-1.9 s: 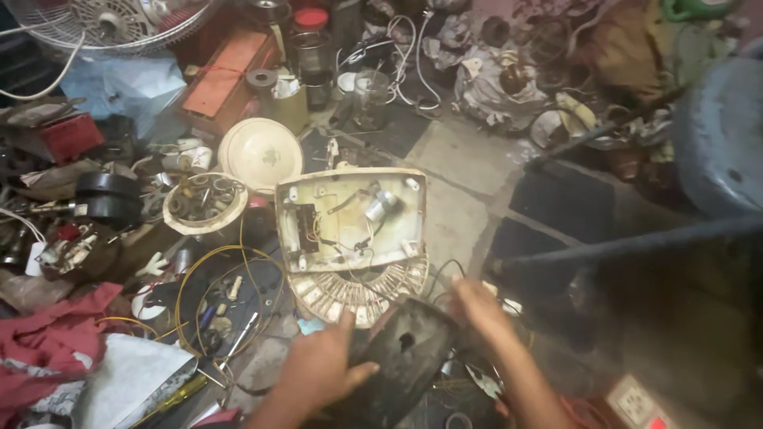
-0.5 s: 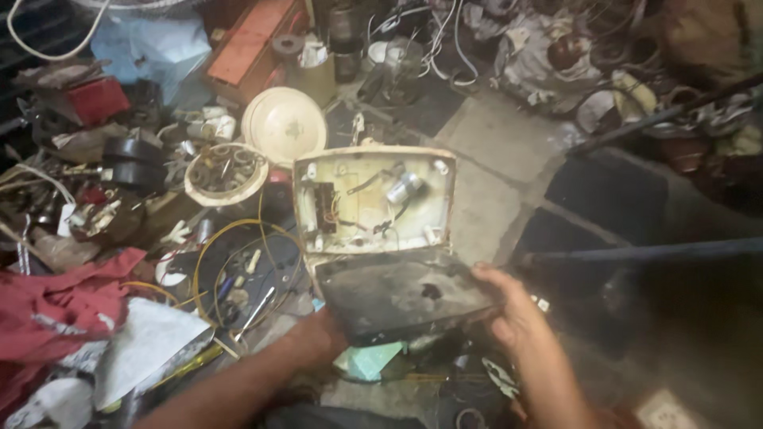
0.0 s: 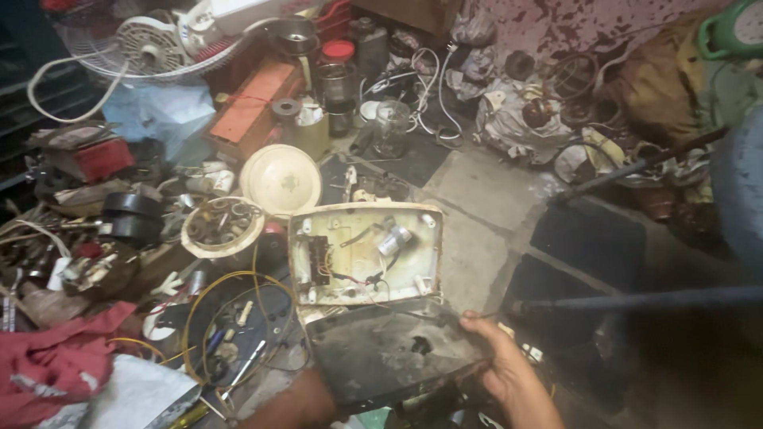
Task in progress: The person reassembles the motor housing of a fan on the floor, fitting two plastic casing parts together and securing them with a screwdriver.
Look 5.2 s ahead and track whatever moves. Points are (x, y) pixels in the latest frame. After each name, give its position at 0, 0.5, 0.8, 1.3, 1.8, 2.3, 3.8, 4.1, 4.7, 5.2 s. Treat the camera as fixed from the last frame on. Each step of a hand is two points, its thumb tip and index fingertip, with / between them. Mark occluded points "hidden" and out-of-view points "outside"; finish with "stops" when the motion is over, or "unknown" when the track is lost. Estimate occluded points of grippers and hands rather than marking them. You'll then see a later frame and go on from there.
black plastic base cover: (399, 355) (401, 349) (396, 357) (399, 357) (393, 360) (395, 356) (396, 318) (402, 292) (389, 279) (394, 268)
blue and white flattened cardboard box: (364, 419) (291, 304) (399, 302) (386, 275) (387, 280) (395, 262) (401, 250) (390, 249) (360, 229) (360, 229)
left hand: (381, 381)/(397, 368) (269, 324)/(279, 292) (362, 290)/(373, 268) (352, 312)/(355, 270) (376, 305)/(382, 239) (381, 253)/(366, 241) (387, 274)/(401, 229) (378, 260)/(392, 236) (336, 292)/(303, 250) (338, 279)/(304, 242)
right hand: (470, 323)/(468, 315) (473, 320)/(470, 312) (471, 325)/(468, 315) (470, 321)/(472, 312) (466, 321)/(468, 311) (468, 324)/(471, 315) (474, 296)/(469, 297) (471, 276)/(468, 281) (462, 266)/(449, 267) (479, 271)/(461, 261)

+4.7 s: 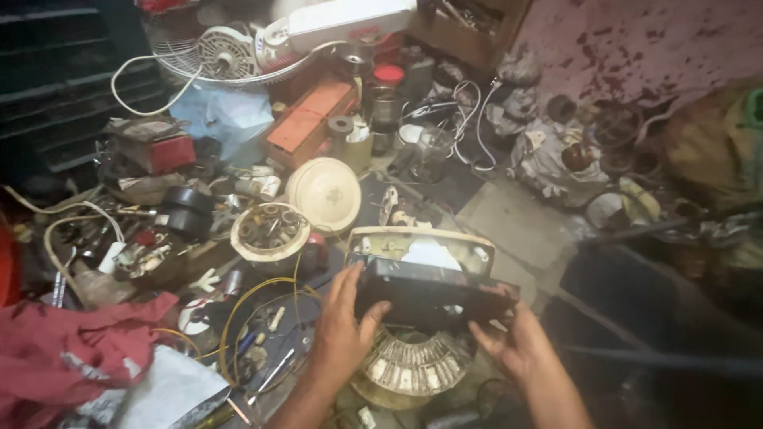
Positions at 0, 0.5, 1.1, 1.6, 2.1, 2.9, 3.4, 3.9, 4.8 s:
black plastic base cover: (432, 298) (438, 287) (420, 272) (419, 274) (420, 274) (419, 277) (420, 277) (421, 276) (433, 269)
left hand: (386, 306)/(357, 260) (389, 293)/(359, 253) (375, 281)/(349, 249) (372, 282)/(349, 250) (371, 278)/(353, 258) (363, 281)/(345, 274) (364, 278)/(350, 255) (369, 284)/(344, 255) (382, 282)/(364, 249)
right hand: (503, 292)/(488, 291) (524, 300)/(502, 287) (499, 269)/(482, 284) (494, 271)/(479, 289) (485, 284)/(494, 307) (476, 281)/(501, 248) (477, 278)/(503, 245) (478, 278)/(497, 249) (441, 321)/(463, 276)

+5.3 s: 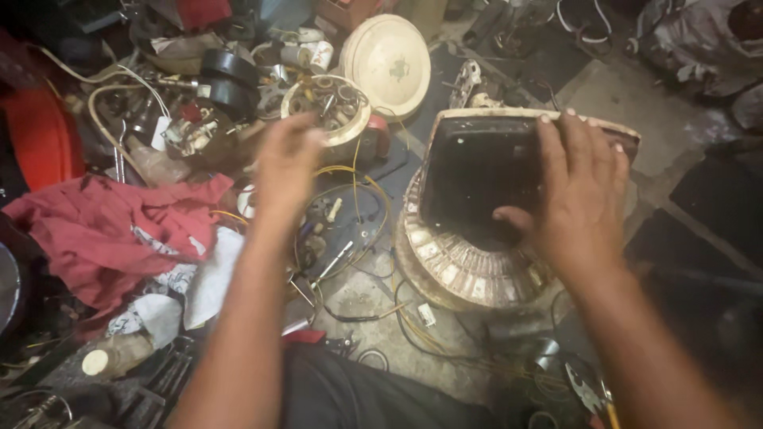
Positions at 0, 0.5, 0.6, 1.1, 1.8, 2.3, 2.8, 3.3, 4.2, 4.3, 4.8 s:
black plastic base cover: (501, 179) (500, 179) (499, 179) (496, 182) (507, 188) (516, 183) (522, 171) (558, 185) (557, 175) stops
cream plastic fan housing: (495, 214) (499, 212) (496, 212) (495, 213) (498, 223) (507, 227) (510, 214) (542, 223) (540, 214) stops
small metal screw: hidden hidden hidden hidden hidden (466, 206) (526, 201) (626, 179) (635, 153) (633, 151) (640, 149)
left hand: (322, 141)/(312, 122) (349, 221)/(353, 220) (350, 221)/(359, 215) (356, 220)/(363, 218) (301, 196)/(297, 187) (459, 216)/(461, 200) (516, 205)/(522, 194) (563, 190)/(581, 98) (569, 180)/(578, 102) stops
right hand: (502, 213)/(543, 124) (501, 215)/(547, 113) (501, 216)/(547, 114) (500, 219)/(543, 117) (499, 220)/(550, 128) (517, 214)/(542, 169) (532, 209)/(536, 195) (619, 189)/(620, 182) (635, 160)/(636, 159) (635, 159)/(635, 159) (637, 156)/(643, 155)

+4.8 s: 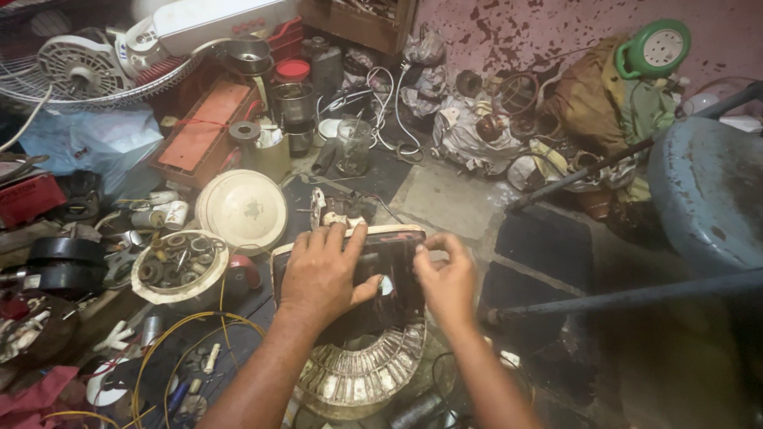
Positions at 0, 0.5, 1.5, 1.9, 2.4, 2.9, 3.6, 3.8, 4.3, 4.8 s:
black plastic base cover: (364, 284) (360, 284) (357, 285) (356, 286) (354, 290) (355, 286) (353, 294) (355, 294) (349, 296) (342, 300)
cream plastic fan housing: (356, 319) (353, 320) (353, 322) (352, 323) (350, 327) (351, 324) (347, 331) (350, 330) (341, 335) (345, 334)
left hand: (377, 281)/(360, 222) (376, 282)/(358, 224) (375, 285)/(355, 226) (373, 286)/(355, 226) (372, 288)/(354, 229) (373, 283)/(355, 223) (369, 291)/(352, 232) (368, 284)/(355, 229) (357, 279)/(343, 234) (260, 256)/(264, 226)
right hand: (420, 250)/(425, 247) (419, 249)/(425, 251) (418, 246)/(425, 252) (418, 240)/(423, 251) (417, 242)/(423, 254) (418, 242)/(426, 245) (413, 251)/(420, 253) (414, 248)/(420, 253) (405, 252)/(414, 256) (358, 263)/(359, 232)

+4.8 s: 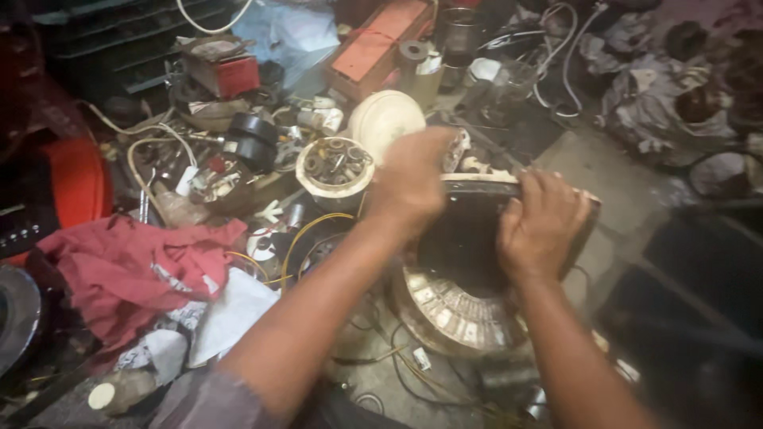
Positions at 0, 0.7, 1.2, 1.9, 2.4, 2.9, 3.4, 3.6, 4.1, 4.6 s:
black plastic base cover: (483, 236) (483, 230) (484, 238) (487, 233) (485, 234) (502, 233) (502, 233) (499, 232) stops
small metal screw: hidden hidden hidden hidden (405, 221) (423, 221) (444, 229) (452, 266) (428, 274) (425, 273)
left hand: (427, 171)/(439, 143) (372, 264)/(373, 262) (364, 272)/(366, 273) (367, 253)/(373, 247) (399, 225)/(399, 215) (415, 227)/(421, 217) (414, 237)/(404, 201) (433, 246)/(415, 209) stops
right hand: (511, 205)/(523, 174) (512, 202)/(522, 174) (510, 206)/(523, 174) (513, 207)/(528, 176) (502, 208)/(519, 178) (429, 231)/(428, 218) (451, 233)/(451, 225) (459, 267)/(459, 258) (428, 282)/(431, 276) (428, 278)/(432, 277)

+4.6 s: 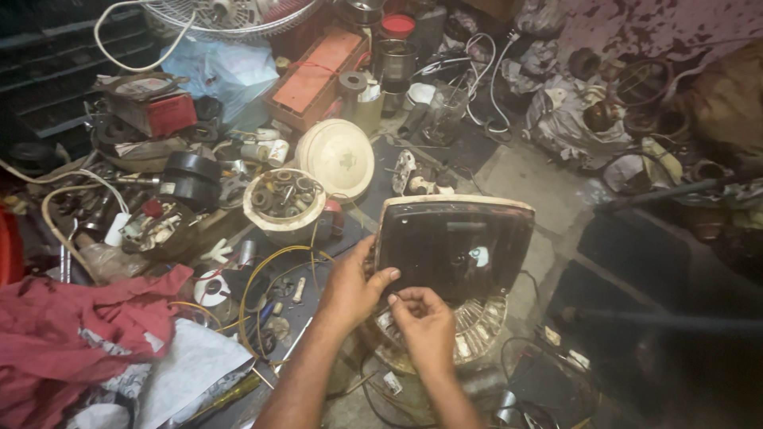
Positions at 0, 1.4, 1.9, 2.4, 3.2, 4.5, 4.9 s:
left hand: (395, 272)/(377, 236) (391, 274)/(385, 241) (390, 271)/(385, 240) (390, 273)/(386, 242) (366, 250)/(363, 227) (383, 245)/(383, 232) (380, 243)/(384, 233)

